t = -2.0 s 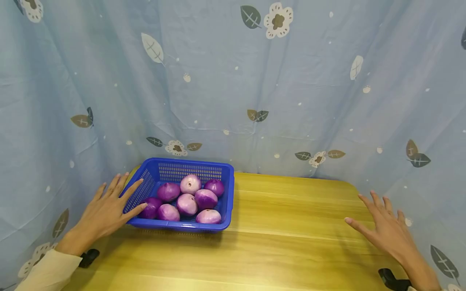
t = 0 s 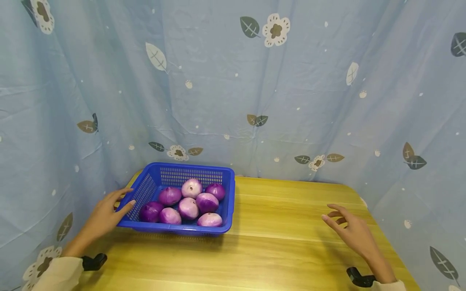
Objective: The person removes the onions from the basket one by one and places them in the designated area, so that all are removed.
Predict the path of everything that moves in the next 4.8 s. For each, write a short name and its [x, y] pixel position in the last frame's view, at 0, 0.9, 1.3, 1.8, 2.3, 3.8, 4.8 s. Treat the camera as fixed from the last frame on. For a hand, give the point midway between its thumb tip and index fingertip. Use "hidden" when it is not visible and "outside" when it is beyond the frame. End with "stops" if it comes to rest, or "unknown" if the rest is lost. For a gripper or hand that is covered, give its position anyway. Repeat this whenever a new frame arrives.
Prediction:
right hand: [323, 210] [289, 209] [279, 205] [253, 201] [230, 199] [200, 202] [200, 201]

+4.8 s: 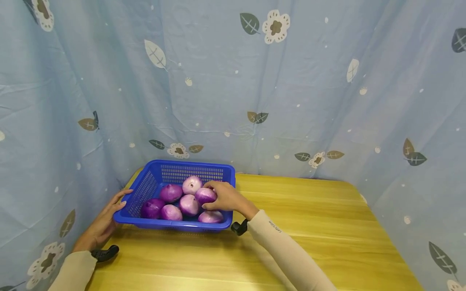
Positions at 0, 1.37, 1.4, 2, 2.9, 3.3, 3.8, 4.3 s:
peeled purple onion: [206, 196] [234, 179] [234, 179] [249, 175] [254, 180] [257, 182] [260, 183] [261, 184]
right hand: [200, 199] [228, 181] [229, 180] [244, 173] [251, 181] [255, 183] [258, 184] [260, 184]

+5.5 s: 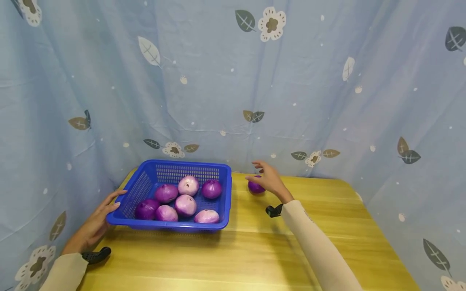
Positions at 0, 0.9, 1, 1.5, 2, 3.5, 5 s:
peeled purple onion: [212, 189] [212, 189] [212, 189] [212, 189] [212, 189] [198, 190] [213, 177]
right hand: [246, 170] [211, 169] [207, 170] [194, 175] [197, 180] [193, 192] [207, 177]

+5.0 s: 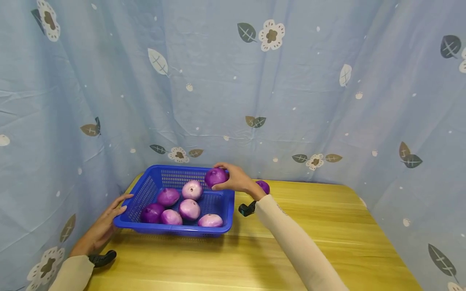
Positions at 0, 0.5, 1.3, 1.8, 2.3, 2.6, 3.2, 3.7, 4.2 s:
peeled purple onion: [216, 178] [225, 177] [246, 175] [256, 176] [268, 177] [275, 179] [285, 186] stops
right hand: [211, 179] [220, 177] [242, 175] [252, 175] [265, 176] [273, 179] [282, 185] [282, 188] [283, 189]

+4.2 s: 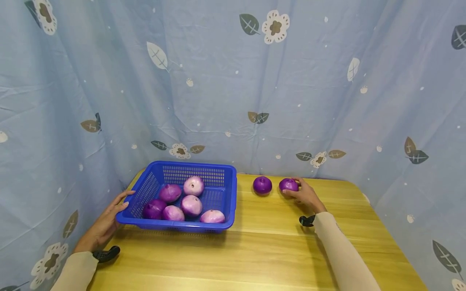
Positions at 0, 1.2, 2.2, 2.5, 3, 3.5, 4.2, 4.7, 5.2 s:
purple and white onion: [194, 187] [194, 187] [194, 187] [194, 187] [194, 187] [194, 187] [194, 187] [191, 189] [183, 194]
right hand: [286, 185] [282, 169] [240, 160] [224, 164] [206, 168] [198, 170] [192, 175] [190, 181] [183, 191]

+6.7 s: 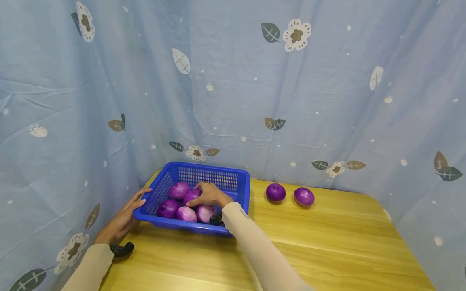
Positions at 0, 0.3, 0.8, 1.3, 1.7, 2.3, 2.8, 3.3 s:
purple and white onion: [192, 197] [195, 193] [203, 183] [215, 177] [228, 175] [252, 174] [274, 177] [294, 180]
right hand: [188, 198] [190, 193] [197, 184] [209, 177] [223, 175] [248, 173] [271, 177] [291, 180]

